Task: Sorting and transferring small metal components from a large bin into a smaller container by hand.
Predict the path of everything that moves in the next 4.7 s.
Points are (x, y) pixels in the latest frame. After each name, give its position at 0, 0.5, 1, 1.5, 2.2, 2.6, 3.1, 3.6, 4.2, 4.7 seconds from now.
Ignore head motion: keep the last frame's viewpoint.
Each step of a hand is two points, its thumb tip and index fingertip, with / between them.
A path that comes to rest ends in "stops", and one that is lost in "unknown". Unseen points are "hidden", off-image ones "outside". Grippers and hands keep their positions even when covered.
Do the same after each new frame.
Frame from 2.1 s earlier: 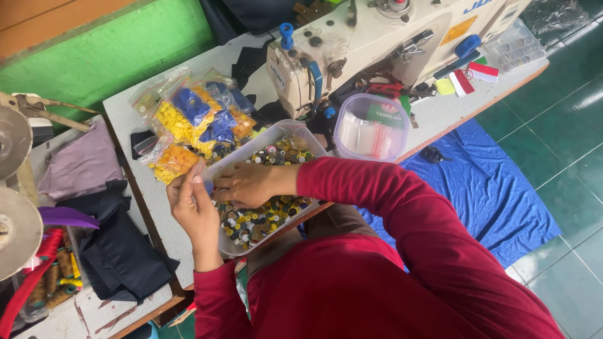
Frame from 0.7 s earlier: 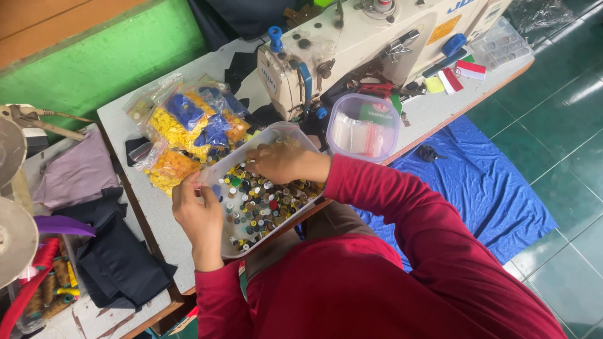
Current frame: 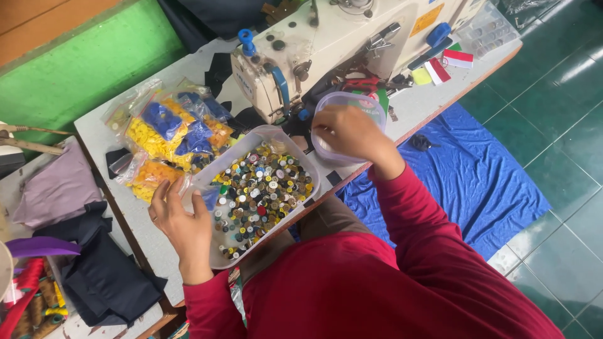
small clear zip bag: hidden hidden hidden hidden (235, 195) (233, 205) (223, 210) (222, 204) (221, 200) (220, 205)
zip bag with blue buttons: (204, 193) (203, 191) (206, 193) (208, 194) (184, 196) stops
stack of empty zip bags: (332, 141) (335, 132) (340, 130) (275, 190) (239, 191) (247, 186) (340, 133) stops
left hand: (195, 193)/(182, 177) (211, 202)/(201, 193) (186, 202)/(192, 185) (197, 197)/(195, 188) (232, 197)/(227, 200) (234, 196)/(231, 191) (225, 201)/(221, 205) (231, 201)/(219, 208) (246, 204)/(212, 184) (242, 206)/(215, 186)
right hand: (317, 132)/(313, 129) (354, 120)/(343, 122) (346, 114)/(343, 114) (276, 173)/(268, 171) (246, 186)/(231, 169) (248, 204)/(241, 191) (345, 115)/(345, 111) (244, 201)/(230, 197) (230, 192)/(221, 195) (226, 199)/(219, 196)

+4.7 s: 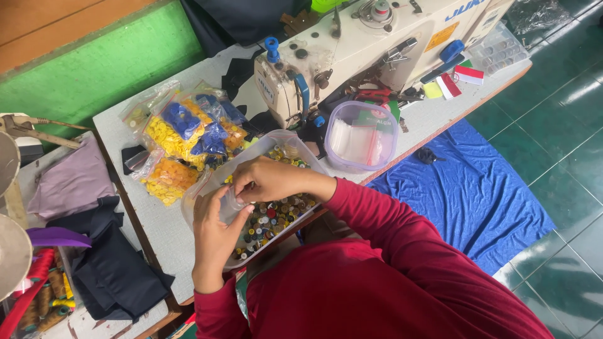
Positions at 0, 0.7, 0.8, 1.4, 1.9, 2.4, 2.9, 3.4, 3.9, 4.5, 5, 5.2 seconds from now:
small clear zip bag: (232, 205) (225, 205) (225, 204) (224, 210) (210, 200) (207, 201) (208, 201) (210, 201) (211, 201) (223, 201) (219, 198) (218, 199)
left hand: (253, 207)/(228, 186) (247, 207)/(221, 189) (248, 207)/(223, 188) (245, 206)/(222, 197) (227, 200)/(205, 187) (223, 199)/(201, 187) (223, 199)/(202, 187) (227, 199)/(205, 185) (227, 199)/(205, 185) (244, 202)/(219, 186) (238, 200)/(216, 187) (236, 201)/(215, 187)
right hand: (239, 200)/(232, 196) (265, 190)/(264, 195) (265, 188)/(262, 192) (227, 201)/(219, 208) (257, 200)/(254, 201) (243, 196)/(240, 200) (243, 202)/(243, 206) (237, 203)/(245, 209) (240, 205)/(244, 213) (227, 181)/(219, 189) (239, 174)/(236, 177) (275, 173)/(273, 174)

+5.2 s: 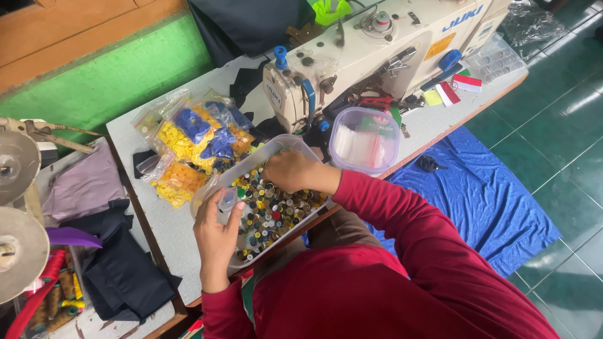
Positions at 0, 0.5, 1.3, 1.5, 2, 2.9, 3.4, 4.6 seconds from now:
right hand: (280, 177)/(278, 178) (275, 199)/(272, 205) (229, 187)/(221, 192) (257, 175)/(257, 179) (261, 178)/(256, 186) (260, 184)/(253, 189) (263, 194)/(259, 193) (261, 188)/(259, 188)

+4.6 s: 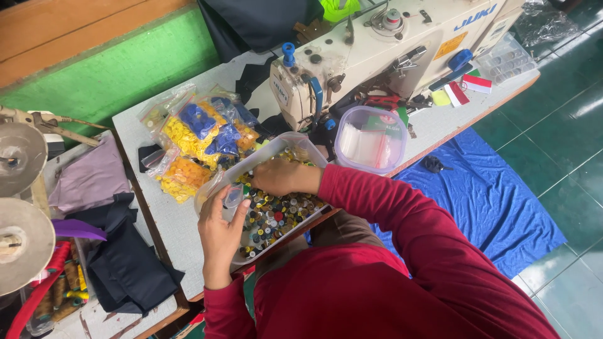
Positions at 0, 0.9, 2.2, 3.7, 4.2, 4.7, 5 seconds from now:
left hand: (250, 200)/(229, 185) (251, 202)/(231, 191) (238, 198)/(219, 186) stops
right hand: (265, 185)/(263, 185) (232, 193)/(227, 202) (261, 196)/(256, 198) (256, 191)/(253, 193) (287, 190)/(279, 184) (266, 176)/(262, 180) (263, 187)/(260, 188)

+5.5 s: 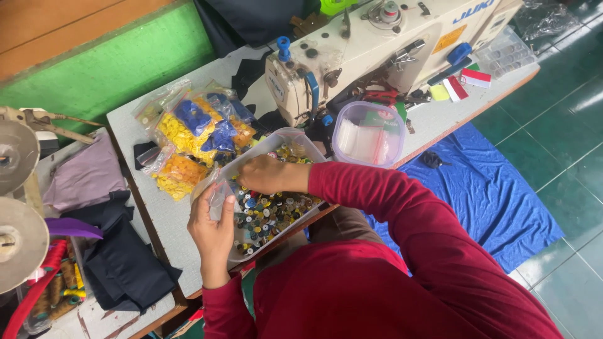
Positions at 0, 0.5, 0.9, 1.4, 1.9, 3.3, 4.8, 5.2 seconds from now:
small white button: hidden (250, 173) (231, 187) hidden hidden hidden hidden hidden
right hand: (253, 177)/(252, 181) (244, 184)/(246, 182) (231, 187)/(230, 186) (267, 165)/(264, 167) (265, 174)/(267, 170) (264, 182)/(262, 181) (261, 184)/(259, 184) (257, 181)/(256, 179)

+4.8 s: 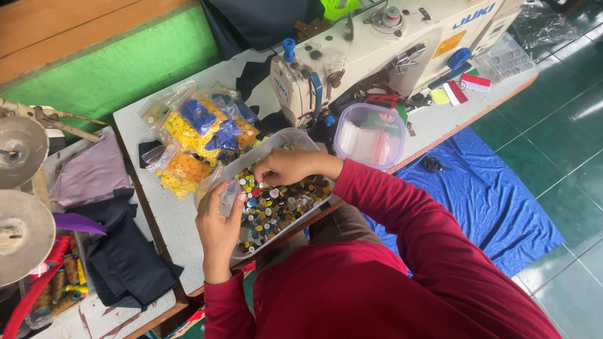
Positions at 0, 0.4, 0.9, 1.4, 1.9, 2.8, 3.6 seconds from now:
small white button: (262, 185) (259, 180) (231, 189) hidden hidden hidden hidden
left hand: (245, 194)/(226, 183) (247, 194)/(228, 182) (249, 197)/(230, 187) (234, 192)/(219, 182) (231, 191)/(216, 181) (232, 191)/(216, 181) (243, 191)/(224, 180)
right hand: (263, 184)/(261, 184) (259, 181)/(258, 179) (236, 184)/(226, 189) (248, 177)/(245, 182) (258, 191)/(248, 192) (247, 210)/(248, 208) (230, 171)/(227, 170)

